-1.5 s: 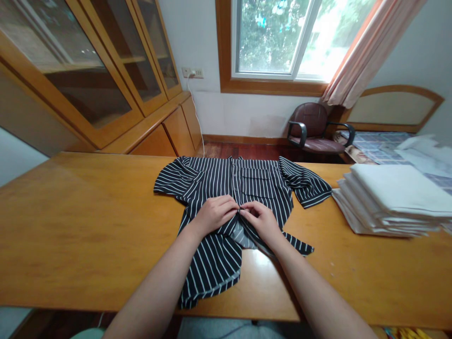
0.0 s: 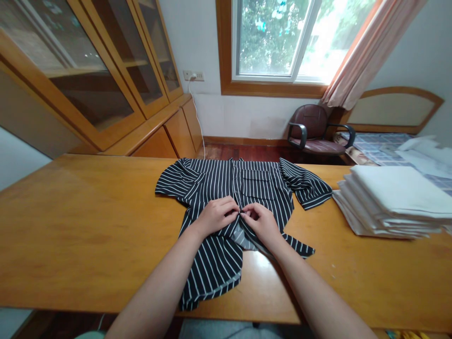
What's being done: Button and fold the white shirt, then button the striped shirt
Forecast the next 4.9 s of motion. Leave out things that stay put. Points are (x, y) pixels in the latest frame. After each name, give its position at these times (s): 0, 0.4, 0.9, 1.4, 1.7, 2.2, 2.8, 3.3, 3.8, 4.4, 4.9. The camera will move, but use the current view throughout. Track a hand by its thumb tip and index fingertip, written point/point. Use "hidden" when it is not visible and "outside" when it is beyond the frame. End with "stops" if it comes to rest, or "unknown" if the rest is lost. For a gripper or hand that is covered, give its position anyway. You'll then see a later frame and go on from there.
left hand: (236, 212)/(239, 213) (235, 209)/(237, 211) (222, 197)/(224, 199) (220, 193)/(222, 195) (222, 196)/(223, 199) (238, 236)/(237, 236) (212, 228)/(211, 225) (211, 229)/(214, 226) (218, 232)/(216, 232) (214, 235)/(216, 234) (214, 232)/(216, 232)
right hand: (243, 214)/(242, 213) (247, 211)/(244, 212) (255, 222)/(250, 211) (267, 202)/(266, 192) (271, 199)/(273, 189) (270, 199)/(273, 189) (263, 203)/(262, 197) (263, 204)/(261, 197) (262, 206)/(258, 202) (262, 207)/(259, 200) (264, 209)/(259, 199)

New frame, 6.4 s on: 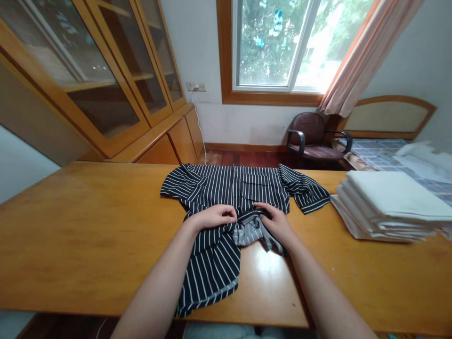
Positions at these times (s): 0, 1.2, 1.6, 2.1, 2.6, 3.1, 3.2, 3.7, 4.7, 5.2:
left hand: (236, 222)/(237, 223) (245, 220)/(247, 219) (246, 220)/(248, 220) (244, 220)/(245, 219) (244, 219)/(245, 219) (244, 219)/(245, 220) (244, 219)/(244, 220) stops
right hand: (262, 216)/(253, 204) (254, 212)/(253, 216) (252, 213)/(250, 219) (251, 216)/(248, 219) (251, 215)/(250, 214) stops

